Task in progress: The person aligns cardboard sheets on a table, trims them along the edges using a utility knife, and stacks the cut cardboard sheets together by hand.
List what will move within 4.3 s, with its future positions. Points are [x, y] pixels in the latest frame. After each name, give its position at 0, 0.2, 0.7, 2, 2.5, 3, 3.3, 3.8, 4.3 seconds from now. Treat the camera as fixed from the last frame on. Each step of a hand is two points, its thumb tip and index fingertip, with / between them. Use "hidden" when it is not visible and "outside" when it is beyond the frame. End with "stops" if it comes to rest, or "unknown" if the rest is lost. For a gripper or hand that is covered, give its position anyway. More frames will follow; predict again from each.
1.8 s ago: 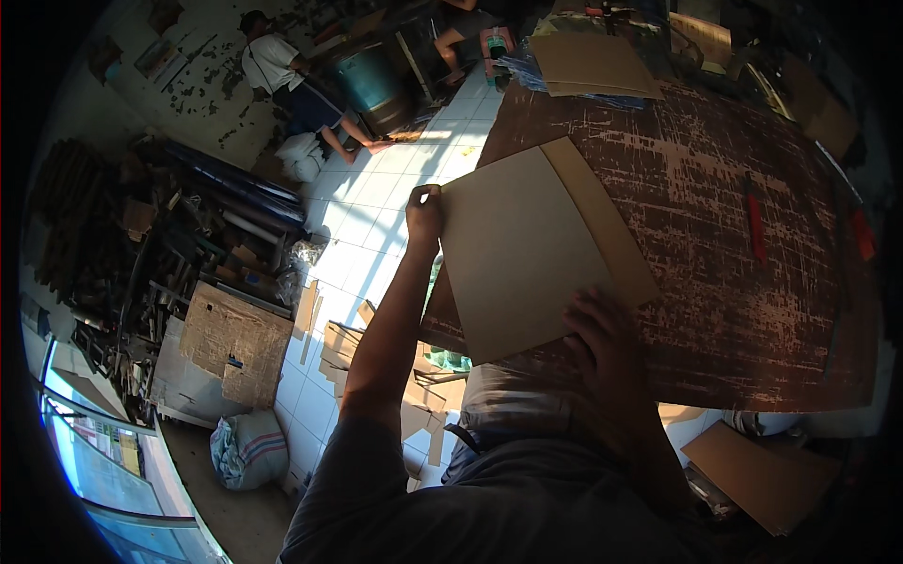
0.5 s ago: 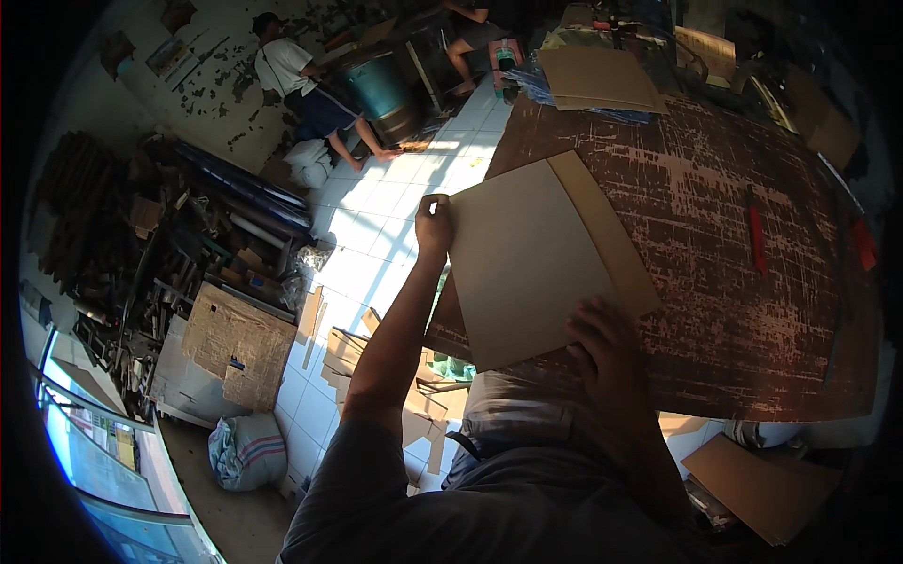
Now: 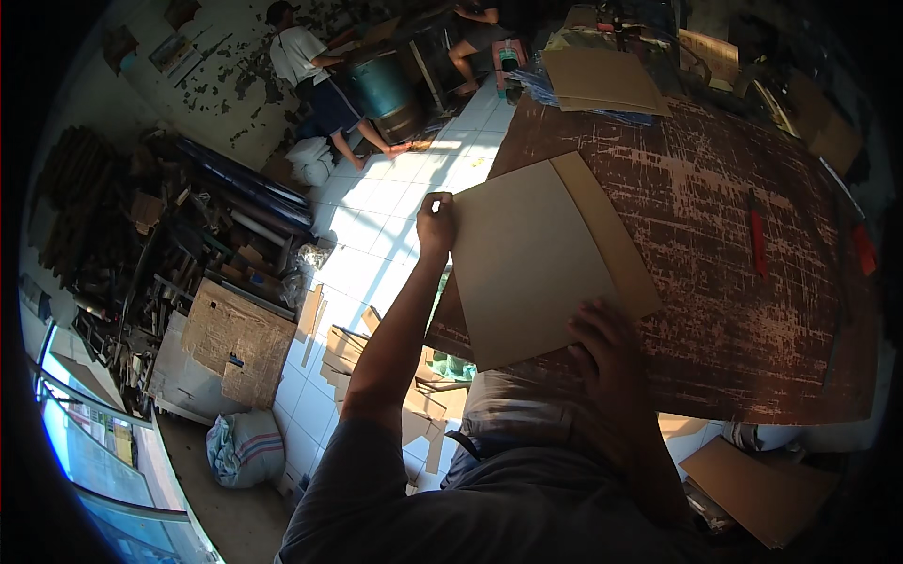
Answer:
left hand: [448, 195]/[450, 200] [449, 194]/[447, 200] [457, 194]/[452, 198] [460, 204]/[463, 208] [453, 207]/[439, 202] [458, 235]/[448, 217] [457, 241]/[450, 224] stops

